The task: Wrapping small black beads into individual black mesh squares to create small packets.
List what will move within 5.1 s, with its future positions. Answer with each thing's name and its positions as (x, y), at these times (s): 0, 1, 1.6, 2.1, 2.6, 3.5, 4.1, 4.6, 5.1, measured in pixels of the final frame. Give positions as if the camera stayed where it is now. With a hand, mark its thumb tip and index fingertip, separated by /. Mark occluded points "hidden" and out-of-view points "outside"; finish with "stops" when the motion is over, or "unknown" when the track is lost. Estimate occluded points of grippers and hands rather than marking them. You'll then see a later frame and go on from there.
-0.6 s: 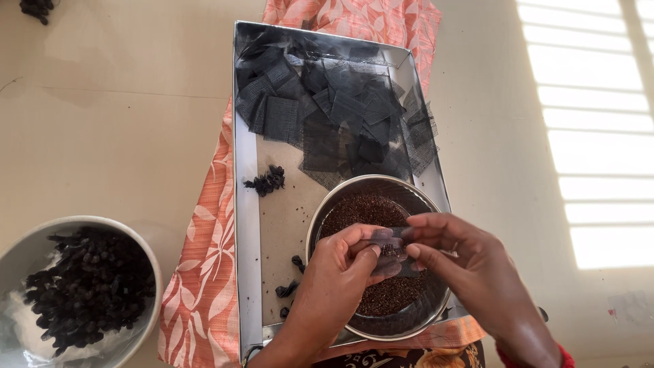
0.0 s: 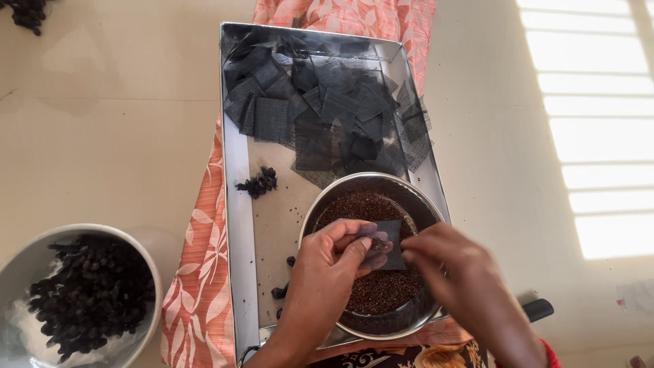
black mesh square: (382, 245) (377, 244) (383, 250) (389, 250) (382, 249) (390, 241) (393, 246) (392, 253) (406, 262)
left hand: (368, 239)/(382, 232) (365, 239)/(377, 231) (371, 242)/(384, 236) (376, 241)/(389, 237) (376, 244)/(390, 239) (373, 233)/(397, 244) (383, 253)/(388, 239) (387, 256)/(387, 242) (392, 259)/(396, 249)
right hand: (412, 255)/(403, 240) (393, 287)/(399, 283) (404, 251)/(399, 238) (402, 281)/(400, 229) (407, 262)/(397, 249) (413, 246)/(414, 238) (411, 257)/(403, 240) (401, 262)/(395, 239) (414, 262)/(407, 250)

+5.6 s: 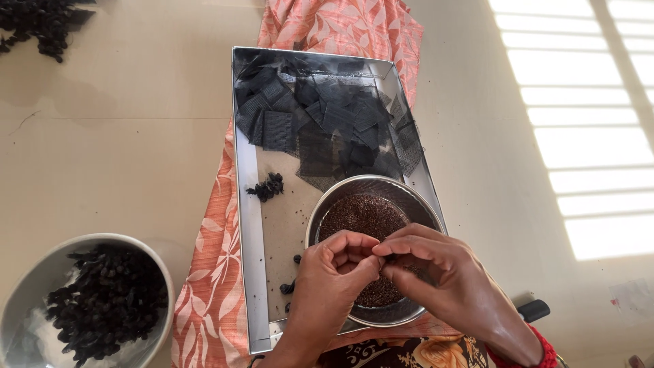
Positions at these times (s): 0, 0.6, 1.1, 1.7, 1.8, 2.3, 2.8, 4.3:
black mesh square: (382, 261) (386, 258) (392, 269) (401, 260) (396, 260) (404, 266) (394, 261) (380, 259)
left hand: (377, 257)/(381, 250) (380, 262)/(383, 254) (383, 270)/(388, 263) (391, 268)/(393, 241) (385, 260)/(393, 246) (404, 287)/(406, 266) (387, 265)/(392, 260) (376, 266)/(377, 247)
right hand: (391, 272)/(374, 255) (397, 261)/(386, 250) (406, 277)/(395, 262) (412, 263)/(402, 253) (409, 265)/(398, 254) (409, 260)/(401, 257) (408, 266)/(403, 256) (399, 251)/(401, 237)

